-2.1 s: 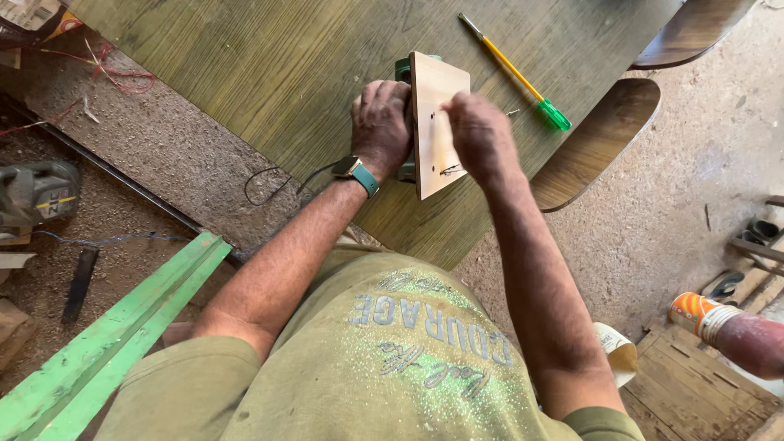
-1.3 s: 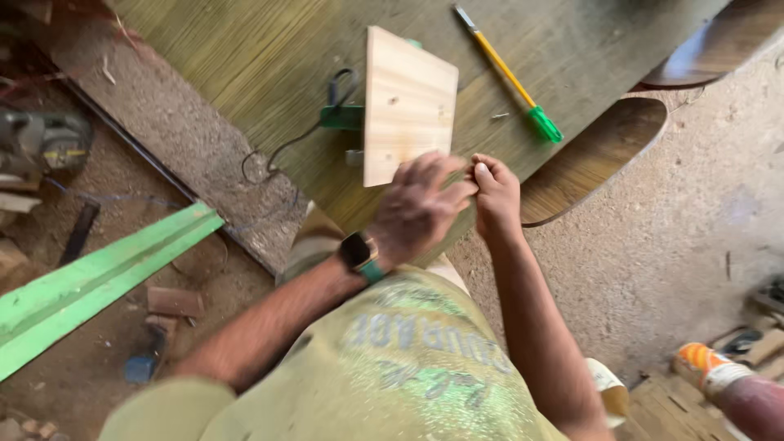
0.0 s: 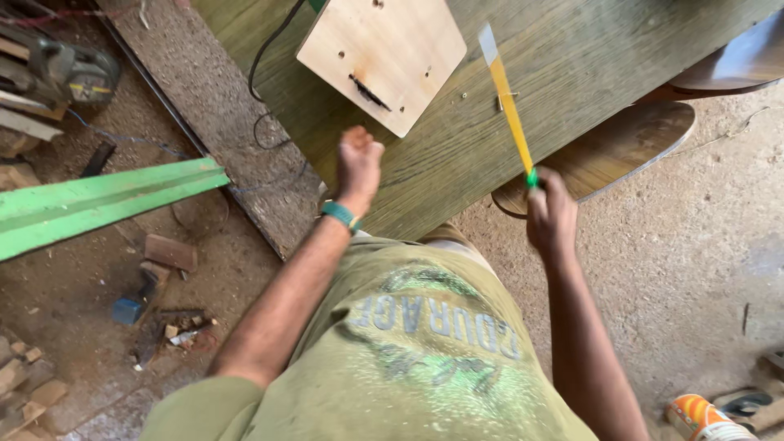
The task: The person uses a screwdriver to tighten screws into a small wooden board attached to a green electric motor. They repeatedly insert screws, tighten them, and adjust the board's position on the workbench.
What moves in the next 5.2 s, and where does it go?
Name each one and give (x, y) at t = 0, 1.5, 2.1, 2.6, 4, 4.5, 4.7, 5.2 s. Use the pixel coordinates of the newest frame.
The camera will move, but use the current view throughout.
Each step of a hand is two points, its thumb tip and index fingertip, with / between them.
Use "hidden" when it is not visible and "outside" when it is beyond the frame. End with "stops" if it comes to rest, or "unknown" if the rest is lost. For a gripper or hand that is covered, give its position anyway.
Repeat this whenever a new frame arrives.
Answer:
yellow screwdriver with green handle: (512, 116) (455, 163) (458, 163) (460, 163) (458, 148) (468, 146) (465, 151) (464, 152)
left hand: (375, 141)/(362, 127) (392, 105)/(395, 99) stops
right hand: (541, 189)/(535, 178) (485, 216)/(481, 190) (483, 216)/(478, 191) (484, 215)/(480, 190) (477, 188)/(488, 155) (492, 182)/(500, 155) (495, 180)/(488, 176) (488, 196)/(489, 183)

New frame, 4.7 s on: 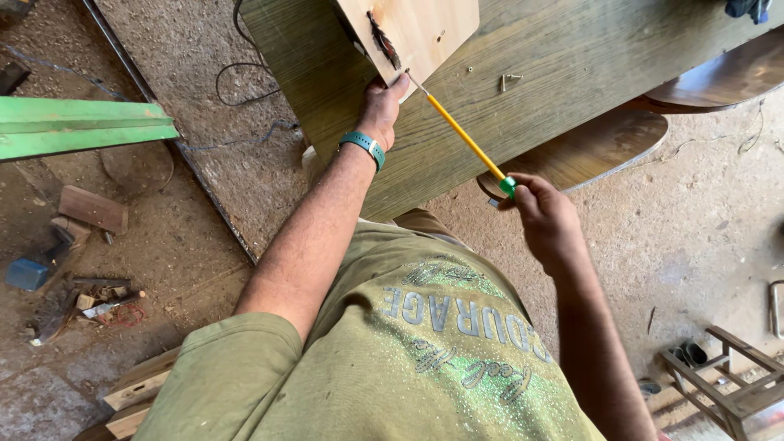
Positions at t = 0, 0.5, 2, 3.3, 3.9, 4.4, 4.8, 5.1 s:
green circular saw with wooden board attached: (407, 32) (410, 30) (407, 31) (408, 32) (407, 34) (406, 30) (404, 20) (415, 9)
yellow screwdriver with green handle: (472, 143) (471, 144) (463, 145) (468, 144) (463, 148) (462, 146) (464, 142) (505, 129)
left hand: (406, 77)/(407, 70) (408, 75)/(410, 70) (407, 75)/(410, 69) (407, 74)/(408, 67) (407, 73)/(407, 67) (406, 74)/(407, 67) (402, 73)/(402, 69) (396, 59)/(385, 61)
right hand: (517, 185)/(506, 178) (506, 199)/(505, 185) (499, 199)/(499, 185) (502, 198)/(507, 182) (505, 196)/(499, 185) (497, 199)/(507, 178) (499, 198)/(506, 182) (521, 194)/(531, 180)

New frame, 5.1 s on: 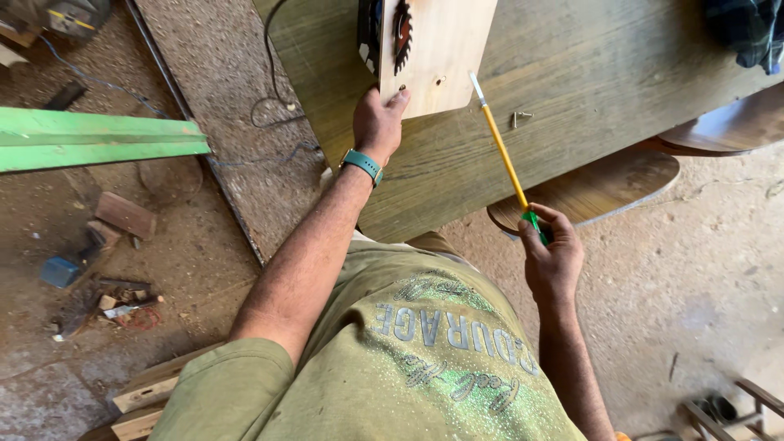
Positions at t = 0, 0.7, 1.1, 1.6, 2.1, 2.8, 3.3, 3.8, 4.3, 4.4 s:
green circular saw with wooden board attached: (425, 51) (447, 13) (457, 4) (464, 6) (502, 11) outside (530, 0) outside outside outside
yellow screwdriver with green handle: (507, 159) (513, 153) (516, 154) (519, 157) (511, 134) (542, 149) stops
left hand: (407, 94)/(398, 96) (419, 15)/(407, 9) outside (445, 34)/(437, 30) (479, 39)/(469, 38) (515, 37)/(525, 34) (481, 53)/(478, 60) (493, 40)/(488, 53) (515, 31)/(506, 12) (509, 27)/(504, 17)
right hand: (523, 221)/(532, 208) (524, 217)/(533, 206) (526, 217)/(532, 209) (519, 212)/(526, 201) (481, 197)/(507, 176) (509, 89)/(540, 44) (501, 90)/(533, 35) (498, 85)/(534, 32) (502, 81)/(533, 23) (502, 82)/(533, 25)

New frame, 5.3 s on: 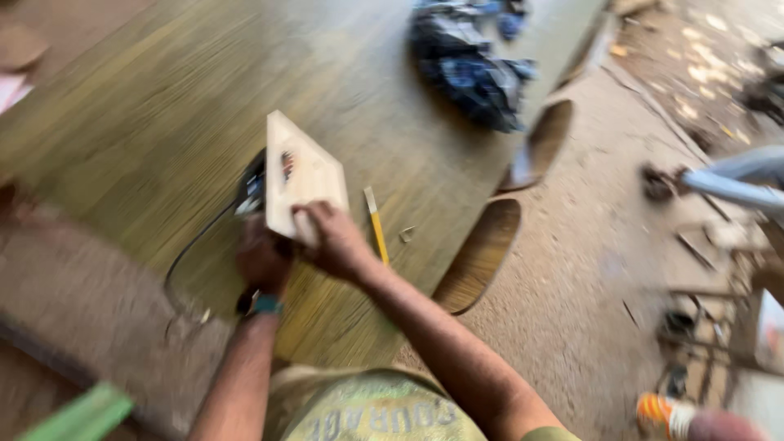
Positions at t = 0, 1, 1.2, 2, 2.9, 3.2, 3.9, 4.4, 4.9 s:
green circular saw with wooden board attached: (294, 178) (282, 181) (282, 181) (279, 176) stops

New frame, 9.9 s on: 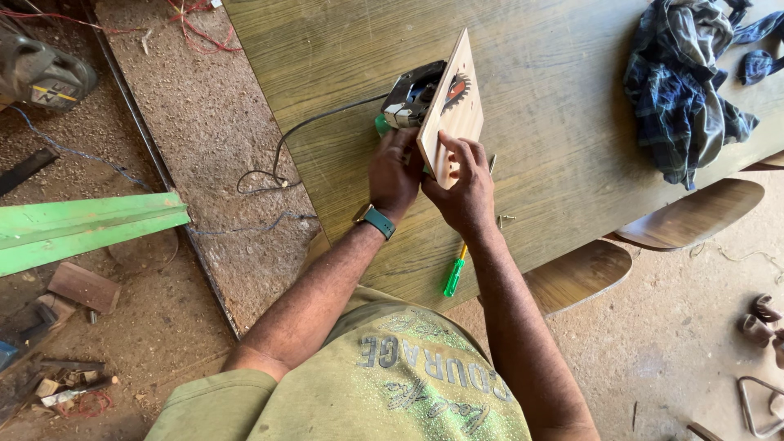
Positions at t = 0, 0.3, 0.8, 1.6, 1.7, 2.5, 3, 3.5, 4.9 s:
left hand: (423, 142)/(421, 132) (423, 142)/(422, 132) (419, 145)/(421, 133) (424, 144)/(423, 134) (423, 144)/(423, 136) (422, 140)/(433, 142) (424, 137)/(431, 151) (420, 145)/(422, 142) (423, 142)/(424, 143)
right hand: (426, 182)/(442, 134) (425, 183)/(441, 136) (440, 157)/(447, 137) (445, 135)/(451, 138) (444, 134)/(450, 137) (420, 168)/(443, 135) stops

